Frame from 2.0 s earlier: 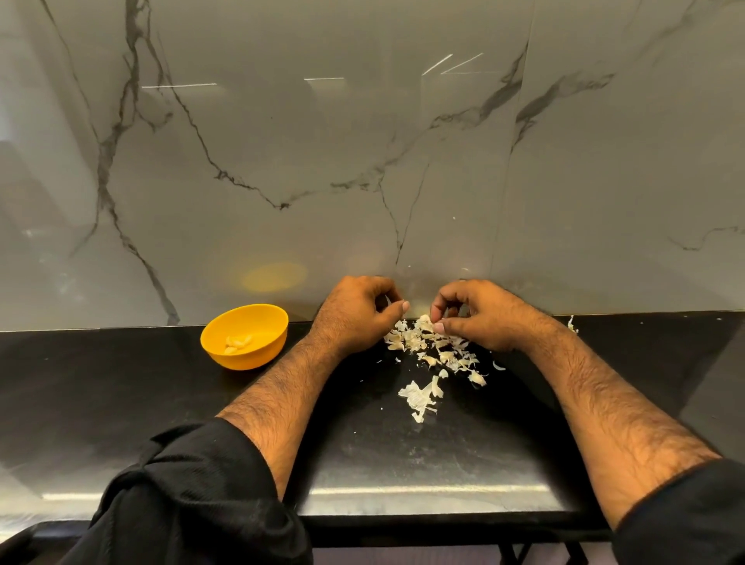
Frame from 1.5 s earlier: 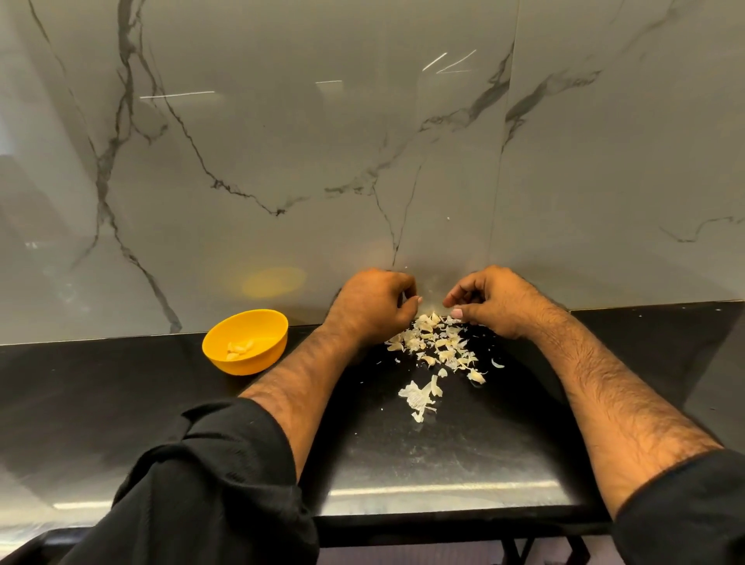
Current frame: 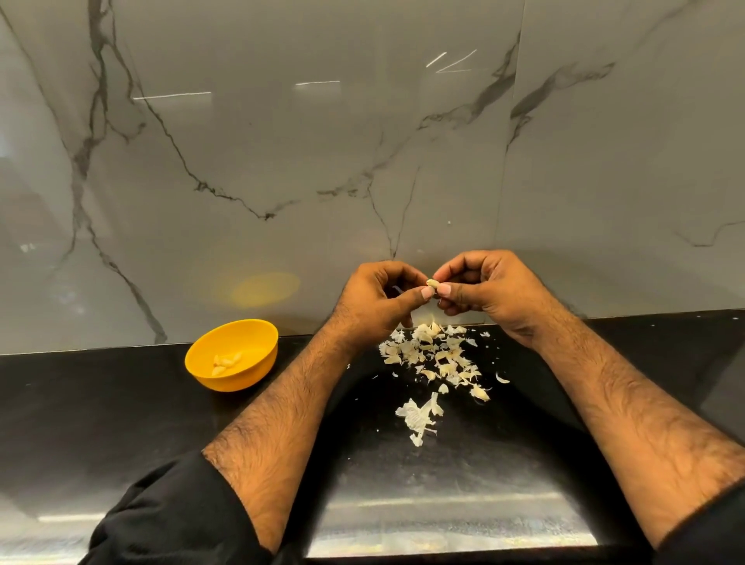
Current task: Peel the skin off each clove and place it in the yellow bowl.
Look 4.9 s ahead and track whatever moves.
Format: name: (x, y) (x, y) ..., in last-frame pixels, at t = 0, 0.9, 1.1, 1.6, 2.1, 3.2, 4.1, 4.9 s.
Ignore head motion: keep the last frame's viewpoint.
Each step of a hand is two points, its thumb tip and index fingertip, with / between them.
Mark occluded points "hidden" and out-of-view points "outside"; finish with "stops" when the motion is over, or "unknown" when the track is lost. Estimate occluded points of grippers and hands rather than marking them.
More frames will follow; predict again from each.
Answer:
left hand: (426, 290)/(425, 287) (418, 284)/(419, 292) (421, 286)/(424, 295) (421, 293)/(408, 307) (426, 290)/(425, 289) (422, 289)/(424, 284) (423, 291)/(420, 293) (413, 291)/(416, 294)
right hand: (442, 292)/(438, 282) (444, 293)/(442, 278) (449, 293)/(453, 267) (451, 289)/(440, 277) (447, 292)/(441, 280) (437, 288)/(434, 292) stops

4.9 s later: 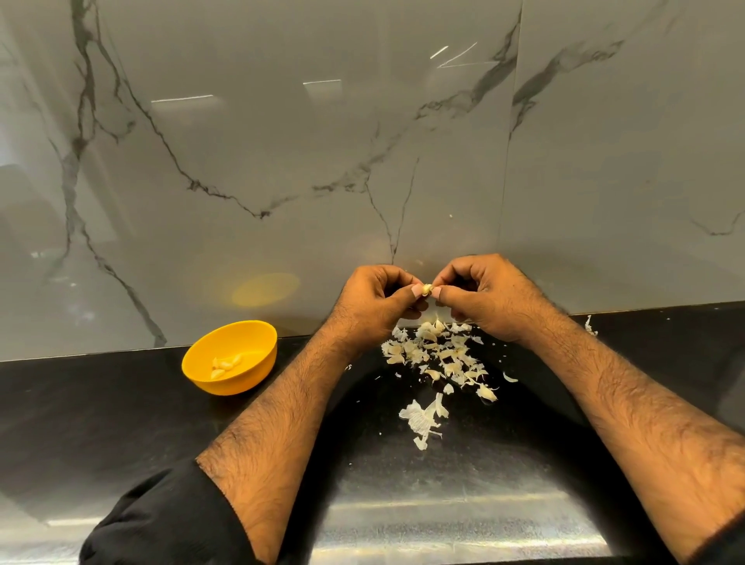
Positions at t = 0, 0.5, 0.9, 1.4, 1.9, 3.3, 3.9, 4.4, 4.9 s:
left hand: (415, 288)/(418, 291) (415, 282)/(418, 289) (419, 287)/(421, 292) (421, 280)/(418, 276) (416, 286)/(421, 290) (416, 293)/(427, 308) (423, 295)/(426, 300) stops
right hand: (433, 288)/(435, 293) (435, 281)/(433, 290) (430, 284)/(427, 292) (447, 279)/(437, 285) (445, 288)/(435, 294) (457, 323)/(456, 307) (440, 298)/(436, 292) (434, 303)/(433, 294) (440, 294)/(432, 291)

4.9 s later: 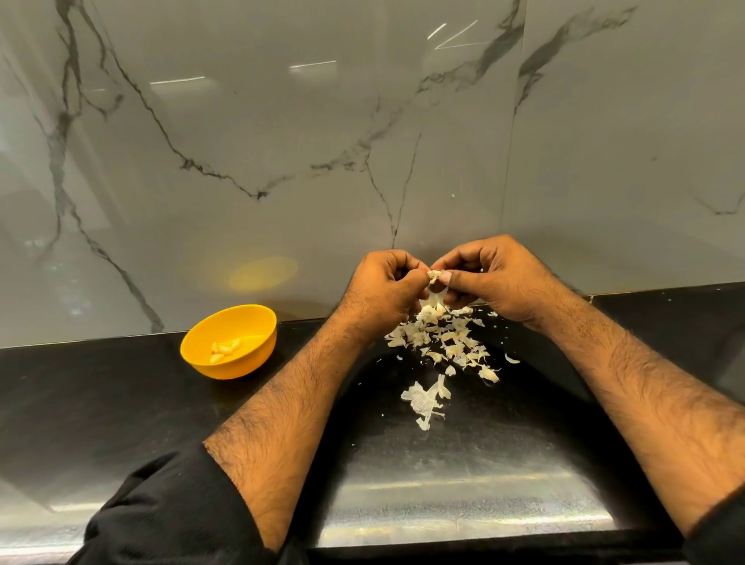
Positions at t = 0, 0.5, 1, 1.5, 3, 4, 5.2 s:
left hand: (420, 275)/(425, 281) (422, 275)/(429, 280) (425, 275)/(416, 271) (426, 278)/(424, 270) (349, 263)/(340, 271) (328, 262)/(317, 269) (418, 278)/(398, 288)
right hand: (442, 276)/(434, 273) (442, 277)/(438, 269) (452, 274)/(443, 264) (454, 276)/(446, 276) (385, 291)/(389, 292) (380, 277)/(373, 275) (438, 311)/(445, 304)

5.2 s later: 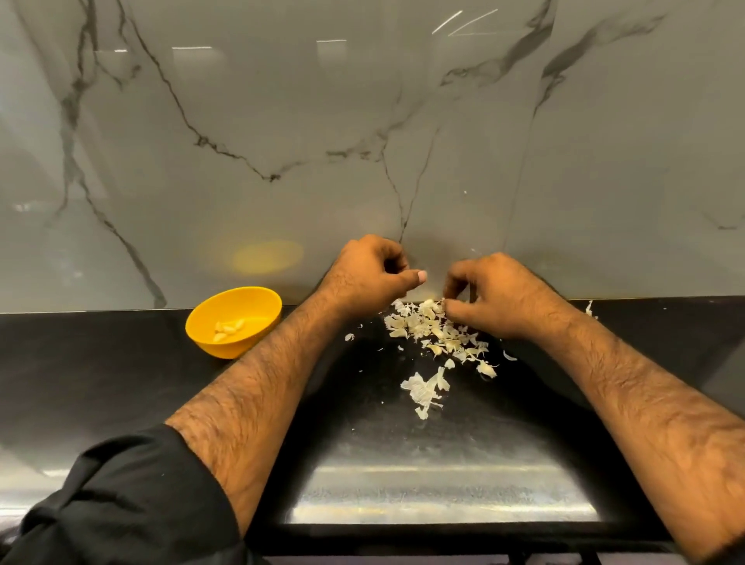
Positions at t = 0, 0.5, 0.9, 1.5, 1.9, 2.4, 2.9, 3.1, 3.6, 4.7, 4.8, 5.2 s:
left hand: (424, 272)/(403, 280) (437, 278)/(417, 288) (435, 284)/(415, 291) (428, 282)/(410, 289) (441, 274)/(438, 273) (437, 273)/(438, 272) (430, 273)/(432, 278) (429, 270)/(432, 277) (431, 272)/(432, 278) (430, 278)/(431, 283) stops
right hand: (442, 305)/(448, 299) (465, 304)/(465, 298) (458, 313)/(459, 312) (462, 314)/(456, 316) (457, 279)/(455, 268) (453, 279)/(450, 273) (454, 283)/(446, 277) (455, 282)/(451, 273) (453, 278)/(445, 273) (450, 273)/(444, 280) stops

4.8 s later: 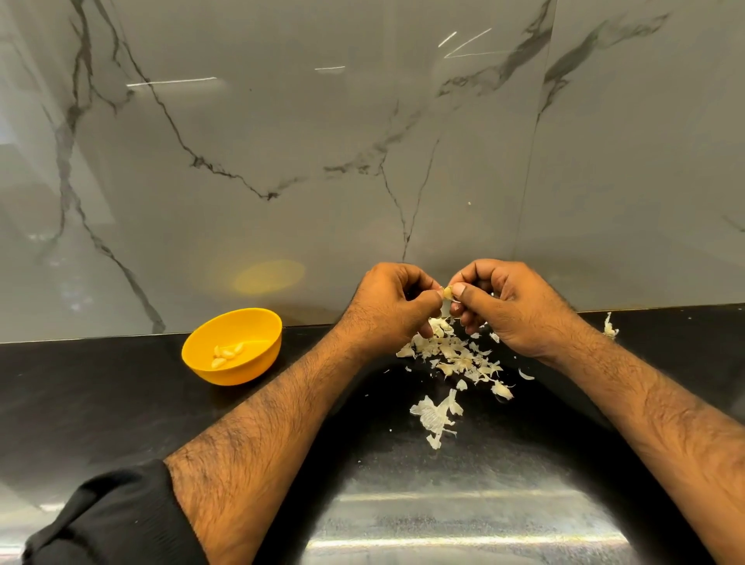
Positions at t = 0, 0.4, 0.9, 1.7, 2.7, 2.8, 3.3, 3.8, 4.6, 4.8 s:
left hand: (435, 293)/(437, 300) (436, 294)/(439, 301) (433, 285)/(434, 293) (440, 298)/(439, 285) (432, 300)/(432, 288) (435, 302)/(432, 291) (428, 301)/(423, 295) (410, 292)/(377, 307) (205, 277)/(184, 293) (255, 276)/(234, 290)
right hand: (457, 286)/(450, 294) (458, 285)/(453, 293) (452, 293)/(447, 294) (458, 295)/(456, 302) (456, 294)/(447, 279) (451, 299)/(444, 284) (460, 289)/(455, 292) (449, 318)/(449, 308) (264, 318)/(256, 316) (344, 309)/(316, 308)

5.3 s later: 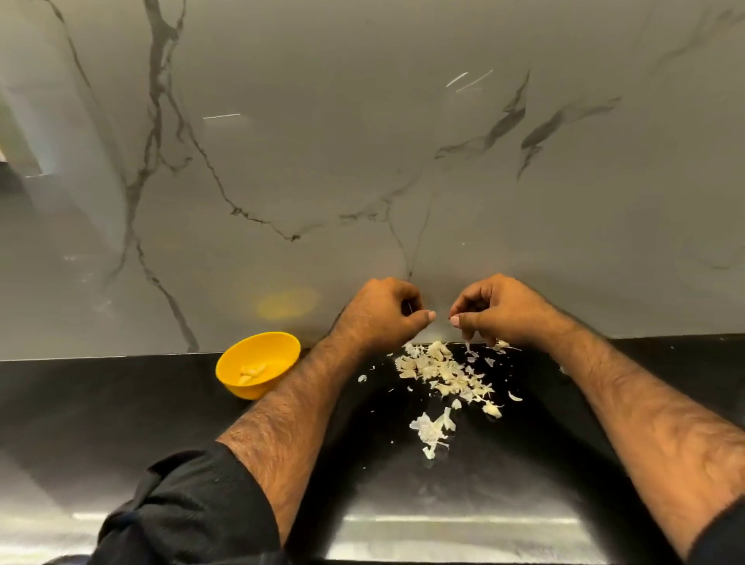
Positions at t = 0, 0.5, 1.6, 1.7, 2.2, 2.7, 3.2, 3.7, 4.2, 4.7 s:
pale garlic clove: hidden hidden hidden hidden hidden (446, 324) (440, 325) (432, 314) (438, 305) (446, 295)
left hand: (435, 310)/(418, 318) (421, 336)/(421, 321) (423, 326)/(417, 320) (424, 328)/(417, 320) (425, 328)/(417, 322) (426, 327)/(421, 324) (435, 329)/(428, 326) (428, 314)/(427, 310) (429, 305)/(426, 305) (439, 317)/(439, 306)
right hand: (454, 321)/(454, 321) (455, 348)/(442, 345) (447, 350)/(431, 343) (442, 357)/(428, 350) (442, 359)/(442, 351) (452, 325)/(444, 318) (448, 329)/(448, 316) (446, 311)/(441, 315) (446, 321)/(447, 311) (452, 303)/(444, 290)

